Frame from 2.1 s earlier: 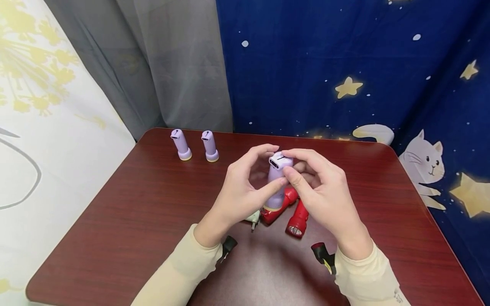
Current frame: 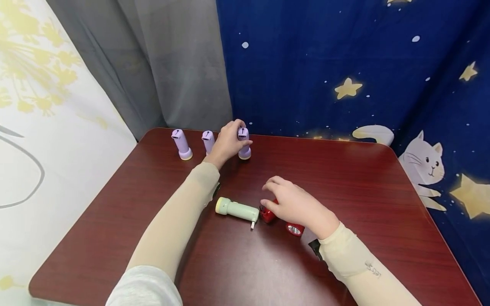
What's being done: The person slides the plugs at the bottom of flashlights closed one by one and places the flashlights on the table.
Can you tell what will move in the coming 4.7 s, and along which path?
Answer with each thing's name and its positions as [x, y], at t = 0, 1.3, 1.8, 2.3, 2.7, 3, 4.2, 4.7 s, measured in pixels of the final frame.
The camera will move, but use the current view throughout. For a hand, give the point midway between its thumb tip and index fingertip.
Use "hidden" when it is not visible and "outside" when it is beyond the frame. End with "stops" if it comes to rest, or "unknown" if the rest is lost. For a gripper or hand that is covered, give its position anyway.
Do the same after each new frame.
red flashlight: [272, 211] [276, 203] [274, 201] [274, 200] [274, 200] [273, 199] [265, 171] [259, 172]
left hand: [244, 135] [243, 139] [241, 140] [241, 140] [241, 135] [238, 125] [270, 169] [269, 174]
right hand: [259, 197] [267, 213] [269, 212] [268, 212] [267, 213] [264, 211] [274, 176] [270, 175]

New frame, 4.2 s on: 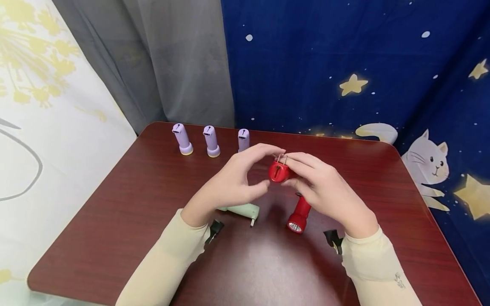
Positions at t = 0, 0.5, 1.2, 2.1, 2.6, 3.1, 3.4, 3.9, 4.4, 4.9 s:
red flashlight: [279, 173] [277, 173] [272, 175] [278, 182] [277, 184] [278, 187] [279, 187] stops
left hand: [274, 167] [274, 173] [269, 177] [271, 183] [270, 185] [272, 184] [272, 185] stops
right hand: [278, 175] [275, 174] [276, 176] [272, 186] [270, 187] [273, 190] [273, 192] [274, 196] [271, 199] [271, 201]

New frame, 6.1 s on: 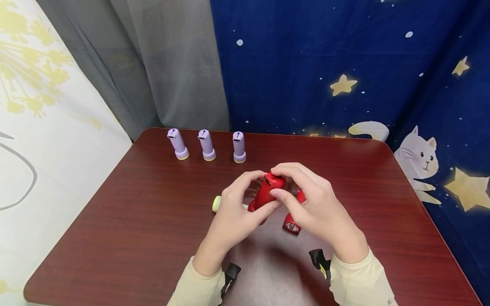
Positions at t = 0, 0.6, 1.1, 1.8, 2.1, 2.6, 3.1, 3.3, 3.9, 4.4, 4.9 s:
red flashlight: [266, 193] [262, 191] [264, 189] [265, 187] [263, 186] [267, 160] [274, 148] [272, 145] [274, 147] [276, 143] [276, 143]
left hand: [270, 190] [264, 186] [262, 187] [262, 190] [261, 189] [249, 179] [248, 183] [247, 184] [247, 184] [245, 183] [243, 187]
right hand: [268, 184] [263, 182] [261, 183] [261, 189] [258, 190] [263, 158] [271, 138] [270, 137] stops

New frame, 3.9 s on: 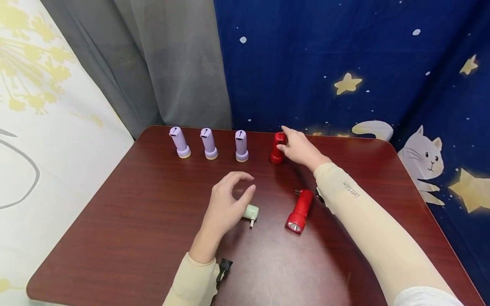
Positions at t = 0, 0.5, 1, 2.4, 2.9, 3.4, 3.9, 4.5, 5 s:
pale green flashlight: [248, 212] [248, 212] [248, 212] [255, 173] [255, 145] [263, 147] [269, 150] stops
left hand: [250, 184] [248, 183] [246, 186] [258, 168] [252, 134] [260, 136] [266, 140] [265, 143] [267, 146]
right hand: [275, 135] [277, 134] [274, 134] [261, 154] [263, 154] [260, 154] [269, 147] stops

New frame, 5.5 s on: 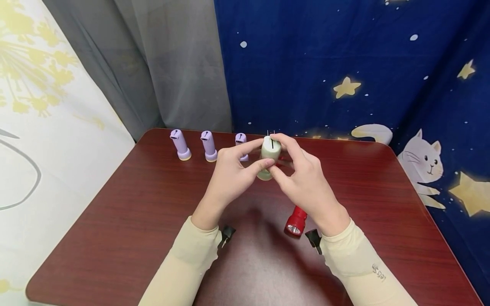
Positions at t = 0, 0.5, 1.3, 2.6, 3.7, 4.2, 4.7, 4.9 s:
pale green flashlight: [269, 157] [268, 163] [268, 168] [267, 169] [269, 174] [270, 173] [268, 176] [267, 176]
left hand: [268, 151] [267, 157] [268, 160] [266, 161] stops
right hand: [265, 152] [264, 157] [265, 161] [265, 165] [264, 164] [268, 158] stops

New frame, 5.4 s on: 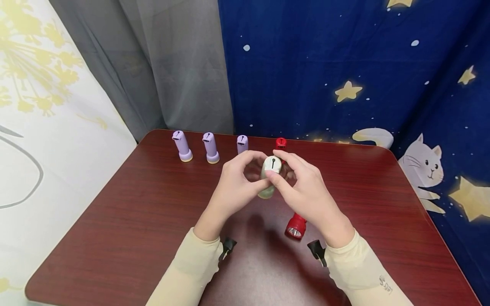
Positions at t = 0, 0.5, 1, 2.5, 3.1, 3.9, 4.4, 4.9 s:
pale green flashlight: [269, 177] [270, 179] [269, 180] [278, 168] [283, 161] [288, 160] stops
right hand: [266, 164] [265, 166] [265, 166] [275, 153] [280, 147] [286, 145] stops

